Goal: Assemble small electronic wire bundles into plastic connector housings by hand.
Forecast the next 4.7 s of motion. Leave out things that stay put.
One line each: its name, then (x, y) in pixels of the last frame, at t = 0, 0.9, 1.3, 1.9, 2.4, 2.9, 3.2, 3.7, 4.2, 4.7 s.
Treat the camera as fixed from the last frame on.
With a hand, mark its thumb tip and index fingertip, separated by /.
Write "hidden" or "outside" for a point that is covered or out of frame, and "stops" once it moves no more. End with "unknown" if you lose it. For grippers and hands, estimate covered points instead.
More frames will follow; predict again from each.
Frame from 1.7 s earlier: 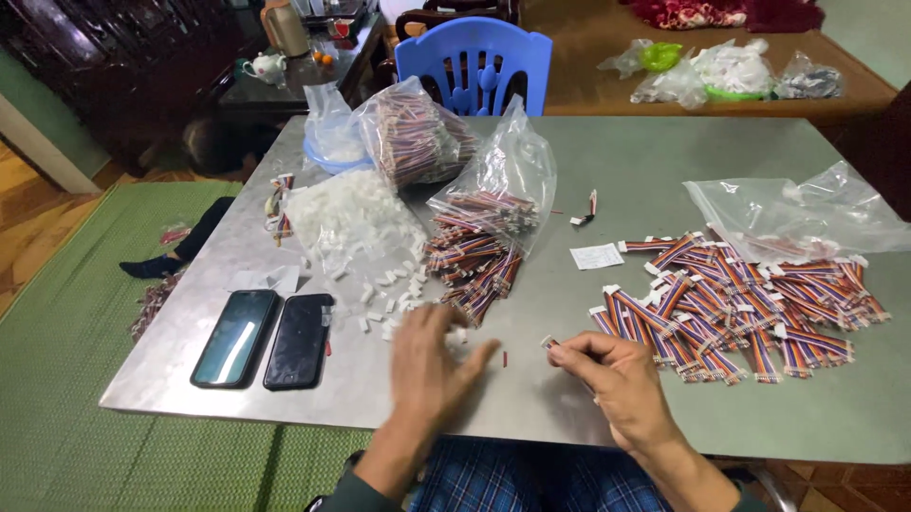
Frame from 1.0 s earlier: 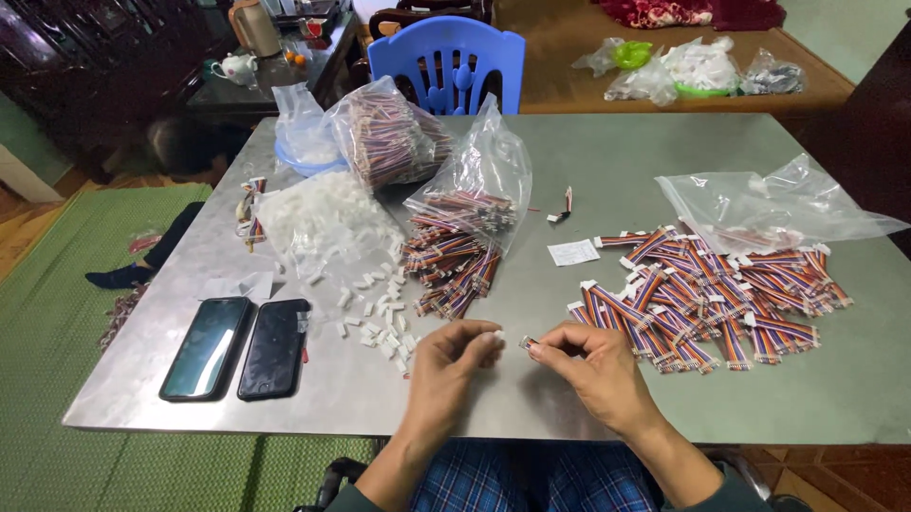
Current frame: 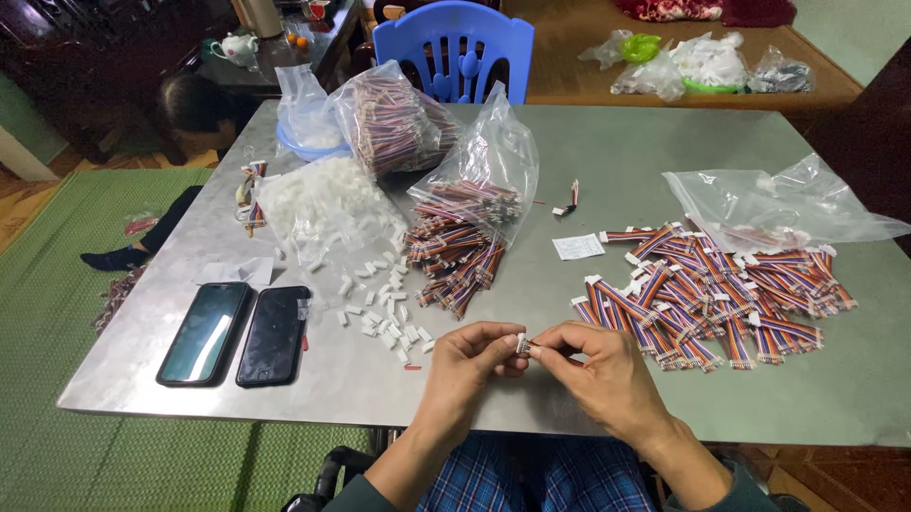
left hand: (517, 339)/(524, 331) (523, 345)/(530, 340) (524, 357)/(532, 342) (523, 354)/(529, 344) (522, 353)/(530, 341) (519, 351)/(528, 342) (519, 351)/(530, 340) (518, 335)/(523, 353) (515, 334)/(518, 358) (518, 337)/(523, 351)

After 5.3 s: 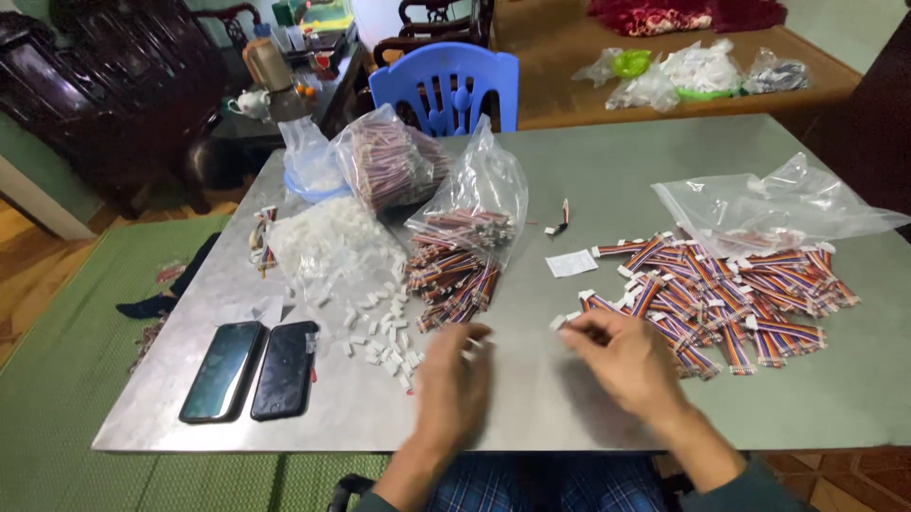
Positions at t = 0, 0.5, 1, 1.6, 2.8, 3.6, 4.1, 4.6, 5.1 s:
multicolored ribbon wire bundle: hidden hidden (478, 318) (519, 350) (527, 353) (537, 360) (520, 403) (513, 387) (537, 358)
left hand: (486, 348)/(488, 333) (427, 276)/(438, 266) (479, 353)/(462, 331) (519, 382)/(495, 360) (523, 385)/(497, 363) (523, 386)/(503, 357) (520, 376)/(521, 371) (509, 373)/(502, 391) (441, 384)/(423, 370)
right hand: (564, 335)/(565, 336) (555, 352)/(561, 330) (537, 350)/(540, 339) (510, 379)/(516, 386) (519, 372)/(519, 372) (529, 359)/(530, 352) (510, 380)/(525, 405) (512, 391)/(521, 407) (538, 359)/(534, 366)

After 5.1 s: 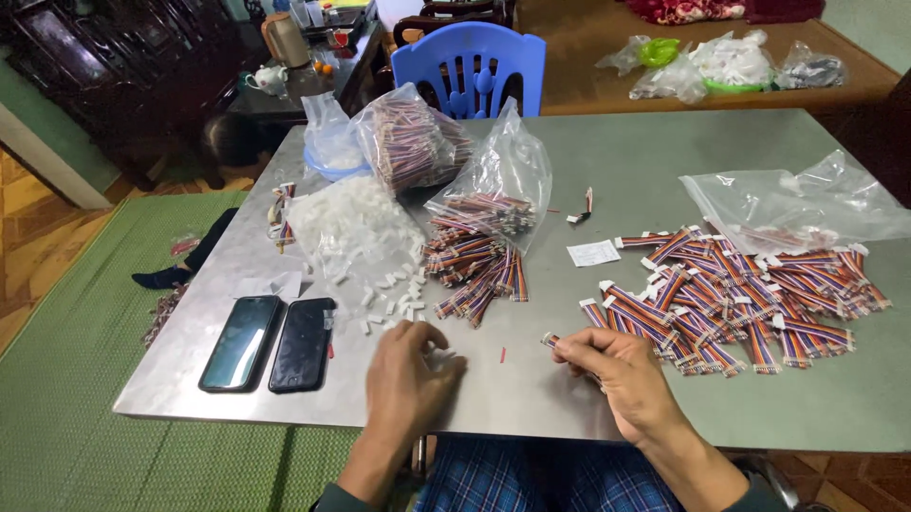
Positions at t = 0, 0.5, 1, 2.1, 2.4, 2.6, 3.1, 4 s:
multicolored ribbon wire bundle: (559, 346) (555, 346) (549, 345) (551, 362) (555, 367) (552, 371) (550, 368) (549, 362)
small white connector housing: hidden hidden (524, 340) (538, 357) (543, 362) (542, 365) (539, 362) (532, 357)
left hand: (461, 366)/(444, 351) (508, 347)/(508, 342) (526, 346)/(526, 335) (534, 355)/(546, 342) (534, 358)/(548, 347) (532, 366)/(547, 349) stops
right hand: (560, 347)/(556, 354) (554, 346)/(553, 353) (553, 347)/(546, 354) (550, 359)/(553, 374) (553, 363)/(558, 377) (548, 366)/(554, 384) (546, 366)/(552, 383) (539, 376)/(551, 384)

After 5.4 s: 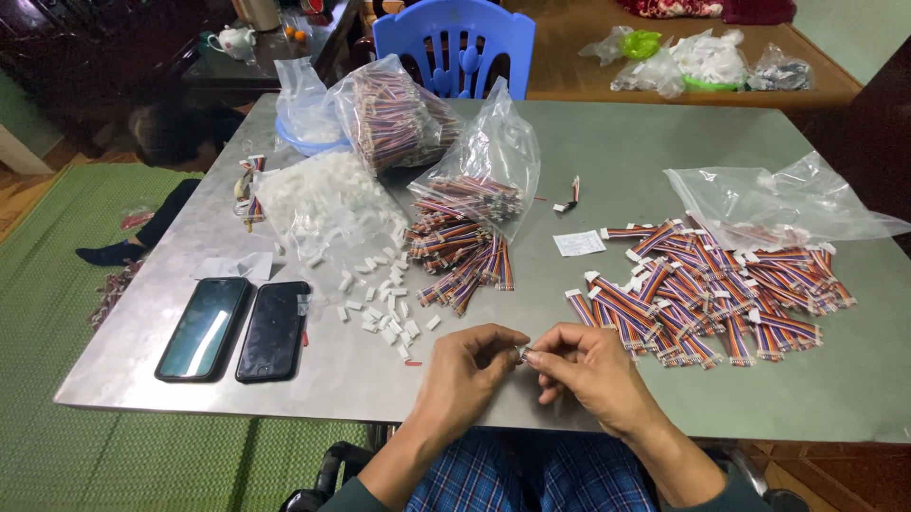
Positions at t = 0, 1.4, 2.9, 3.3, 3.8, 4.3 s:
multicolored ribbon wire bundle: (531, 356) (522, 353) (562, 356) (564, 358) (540, 349) (533, 364)
small white connector housing: (521, 351) (521, 343) (541, 329) (541, 327) (524, 335) hidden
left hand: (516, 353)/(527, 342) (522, 339)/(523, 356) (489, 301)/(459, 279) (441, 292)/(448, 285) (508, 329)/(515, 338) (513, 332)/(511, 351)
right hand: (527, 359)/(529, 363) (525, 349)/(521, 357) (543, 342)/(541, 348) (542, 341)/(539, 345) (528, 353)/(529, 350) (522, 358)/(526, 379)

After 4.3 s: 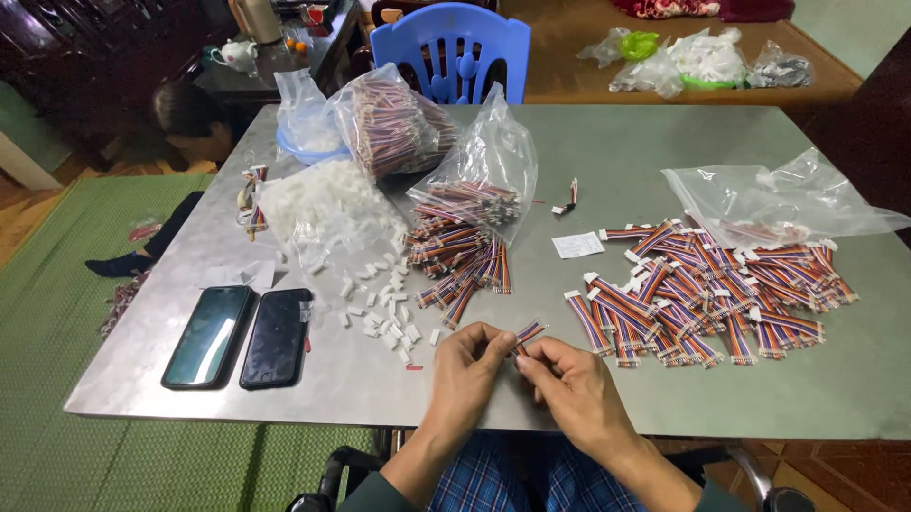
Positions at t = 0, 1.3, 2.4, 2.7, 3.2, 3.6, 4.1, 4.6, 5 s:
multicolored ribbon wire bundle: (532, 367) (544, 385) (605, 305) stops
small white connector housing: hidden (518, 345) (585, 284) stops
multicolored ribbon wire bundle: (524, 337) (531, 343) (536, 328) (542, 333) (550, 357) (539, 395) (523, 358) (536, 341) (538, 338)
left hand: (512, 335)/(510, 354) (514, 334)/(510, 360) (534, 357)/(509, 327) (537, 366)/(519, 328) (545, 384)/(532, 338) (531, 355)/(527, 355) (520, 347)/(515, 358) (439, 337)/(429, 332) (503, 339)/(499, 330)
right hand: (521, 361)/(526, 382) (518, 361)/(526, 375) (526, 353)/(531, 357) (531, 350)/(537, 352) (545, 341)/(559, 355) (520, 367)/(540, 384) (522, 363)/(521, 368) (536, 344)/(534, 351) (537, 342)/(540, 355)

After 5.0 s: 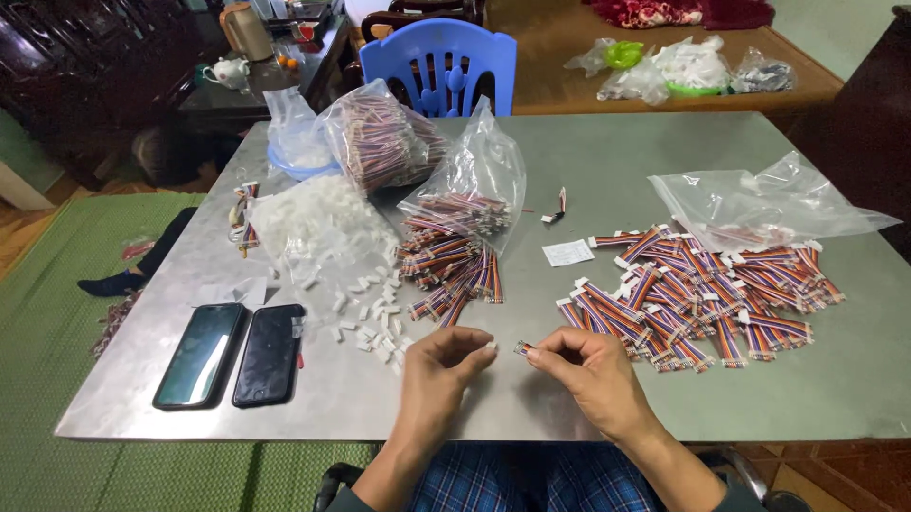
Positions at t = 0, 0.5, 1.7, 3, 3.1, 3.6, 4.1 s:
multicolored ribbon wire bundle: (530, 350) (523, 357) (532, 365) (527, 369) (524, 370) (528, 370) (532, 367)
small white connector housing: (491, 344) (509, 351) (518, 361) stops
left hand: (495, 351)/(491, 343) (506, 346)/(513, 342) (514, 358)/(521, 352) (511, 367)/(519, 355) stops
right hand: (529, 354)/(532, 366) (524, 360)/(521, 368) (531, 365)/(539, 384) (525, 372)/(527, 382) (527, 373)/(523, 385) (524, 374)/(530, 377) (525, 376)/(532, 384)

